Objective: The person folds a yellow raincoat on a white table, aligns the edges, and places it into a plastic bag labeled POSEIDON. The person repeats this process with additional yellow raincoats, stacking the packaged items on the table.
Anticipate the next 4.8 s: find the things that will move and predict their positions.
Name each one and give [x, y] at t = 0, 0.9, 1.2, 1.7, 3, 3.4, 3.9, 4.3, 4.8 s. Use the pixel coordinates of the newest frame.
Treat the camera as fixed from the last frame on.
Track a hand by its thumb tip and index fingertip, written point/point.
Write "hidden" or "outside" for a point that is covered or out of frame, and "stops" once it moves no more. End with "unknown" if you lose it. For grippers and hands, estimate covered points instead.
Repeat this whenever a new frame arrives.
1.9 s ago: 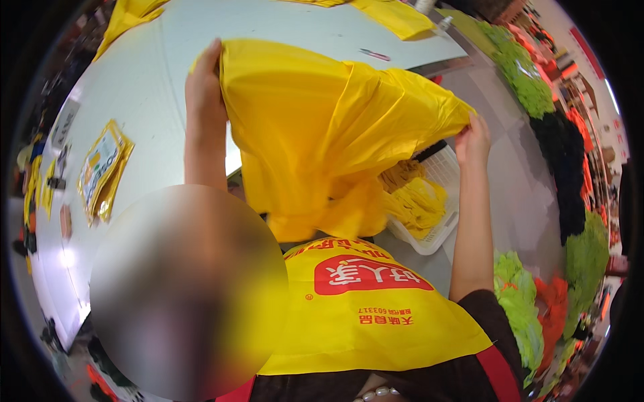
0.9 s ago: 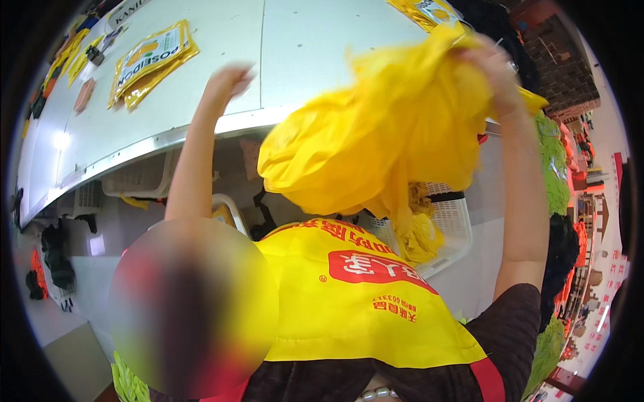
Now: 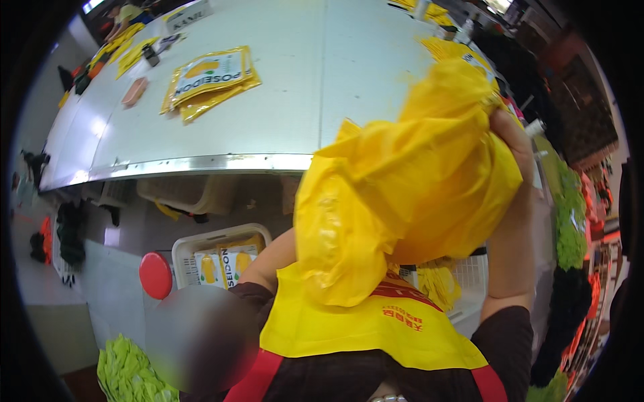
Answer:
yellow raincoat: [408, 186] [329, 153] [343, 208] [396, 75] [371, 101] [369, 100] [378, 96] [374, 109] [373, 115]
left hand: [381, 196]/[382, 176] [184, 116]/[171, 105] [132, 162]/[118, 151] outside [373, 97]/[377, 99] [374, 69]/[378, 78] [333, 86]/[330, 78] [322, 87]/[316, 80] [380, 139]/[380, 121]
right hand: [499, 105]/[476, 82] [447, 119]/[443, 108] [493, 206]/[483, 185] [496, 38]/[498, 36] [382, 80]/[378, 73] [385, 128]/[370, 122] [425, 107]/[422, 98] [429, 110]/[432, 110] [396, 117]/[398, 103]

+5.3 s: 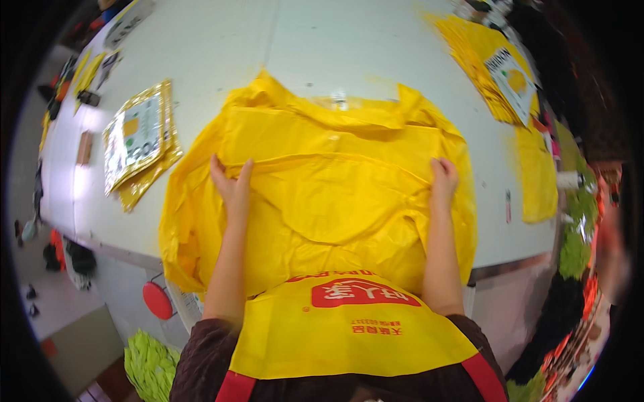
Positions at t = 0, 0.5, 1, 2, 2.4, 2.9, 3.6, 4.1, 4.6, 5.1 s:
yellow raincoat: [322, 191] [306, 192] [315, 185] [316, 189] [318, 189] [316, 191] [316, 187] [320, 180] [315, 181] [317, 187]
left hand: [243, 161]/[218, 154] [250, 157]/[240, 152] [322, 188]/[329, 163] [353, 157]/[350, 133] [321, 184]/[316, 165] [336, 175]/[333, 156] [342, 173]/[337, 165] [348, 153]/[344, 143] [345, 159]/[344, 152] [348, 142]/[341, 140]
right hand: [434, 159]/[436, 159] [343, 165]/[349, 145] [364, 140]/[364, 126] [363, 216]/[352, 202] [366, 170]/[367, 161] [350, 181]/[348, 171] [350, 171]/[349, 161] [357, 149]/[359, 148] [394, 114]/[398, 116] [363, 144]/[370, 137]

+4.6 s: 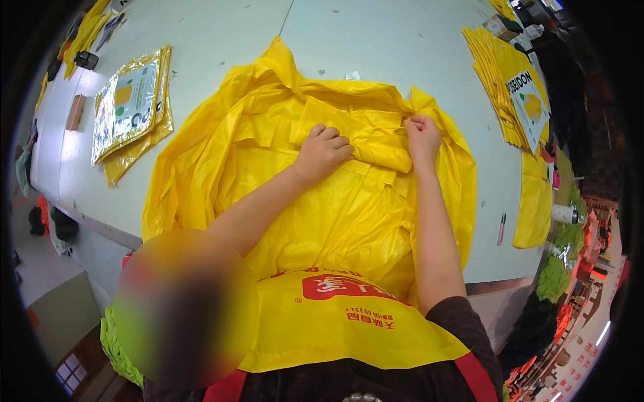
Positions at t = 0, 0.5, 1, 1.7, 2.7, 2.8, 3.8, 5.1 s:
yellow raincoat: [314, 176] [316, 183] [313, 178] [311, 170] [327, 167] [328, 167] [329, 165] [324, 161]
left hand: [350, 157]/[350, 150] [356, 140]/[348, 136] [360, 113]/[353, 108] [354, 105]/[352, 97] [383, 94]/[380, 86] [392, 99]/[390, 90] [398, 99]/[397, 93] [260, 57]/[252, 57]
right hand: [408, 119]/[412, 121] [372, 145]/[379, 139] [362, 132]/[365, 122] [340, 71]/[342, 67] [398, 90]/[398, 90] [398, 89]/[399, 89] [415, 97]/[419, 91] [455, 111]/[460, 102]

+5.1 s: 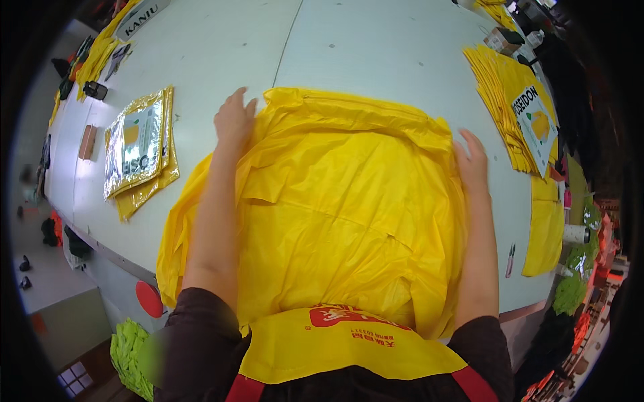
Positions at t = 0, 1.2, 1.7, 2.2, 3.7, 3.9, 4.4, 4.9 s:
yellow raincoat: [327, 206] [315, 222] [342, 223] [357, 236] [329, 243] [311, 238] [295, 222] [283, 216]
small thread snips: [510, 260] [376, 170] [494, 219] [338, 285] hidden hidden hidden hidden
left hand: [257, 102]/[251, 102] [267, 152]/[267, 149] [241, 184]/[216, 164] [233, 225]/[214, 205] [153, 181]/[142, 154] [189, 253]/[166, 237] [209, 248]/[182, 235] [155, 243]/[160, 239]
right hand: [459, 146]/[464, 135] [391, 176]/[391, 167] [488, 207]/[486, 207] [343, 280]/[342, 267] [565, 144]/[565, 139] [391, 298]/[412, 273] [323, 294]/[340, 281] [429, 297]/[434, 294]

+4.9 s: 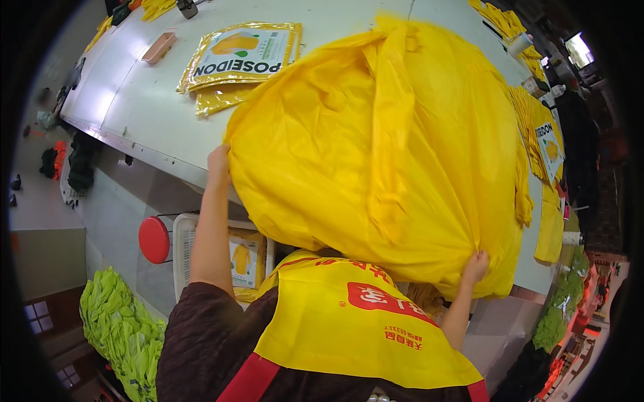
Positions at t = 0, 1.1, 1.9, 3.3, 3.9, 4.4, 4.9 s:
yellow raincoat: [377, 156] [371, 135] [358, 136] stops
small thread snips: hidden [375, 103] [350, 118] [311, 95] [300, 94] stops
left hand: [232, 149]/[236, 150] [259, 84]/[253, 86] [281, 106]/[277, 99] [290, 98]/[288, 100] stops
right hand: [474, 251]/[477, 250] [379, 105]/[378, 103] [355, 119]/[355, 111] [315, 98]/[314, 92] [312, 96]/[305, 89] stops

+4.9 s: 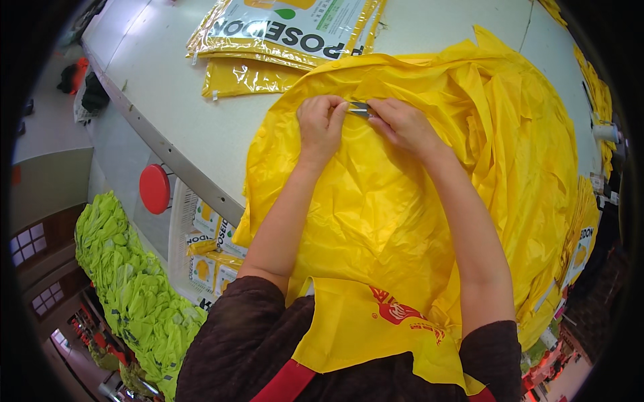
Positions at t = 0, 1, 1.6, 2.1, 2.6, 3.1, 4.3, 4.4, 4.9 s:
yellow raincoat: [418, 186] [417, 195] [445, 264] [457, 309] [451, 310] [450, 330] [442, 321] [443, 325] [448, 325]
small thread snips: [361, 110] [499, 321] [469, 312] [456, 336] [455, 324] [436, 342] [440, 332] [446, 335] [452, 340]
left hand: [345, 106]/[340, 106] [219, 186]/[214, 180] [346, 254]/[340, 231] [421, 312]/[430, 302] [402, 303]/[407, 297] [416, 341]/[424, 326] [392, 331]/[392, 330] [393, 335]/[391, 333] [422, 345]/[419, 344]
right hand: [375, 121]/[372, 107] [493, 314]/[492, 310] [453, 312]/[461, 300] [437, 338]/[451, 321] [446, 325]/[449, 316] [429, 345]/[431, 336] [427, 336]/[422, 330] [429, 341]/[422, 334] [434, 347]/[430, 337]

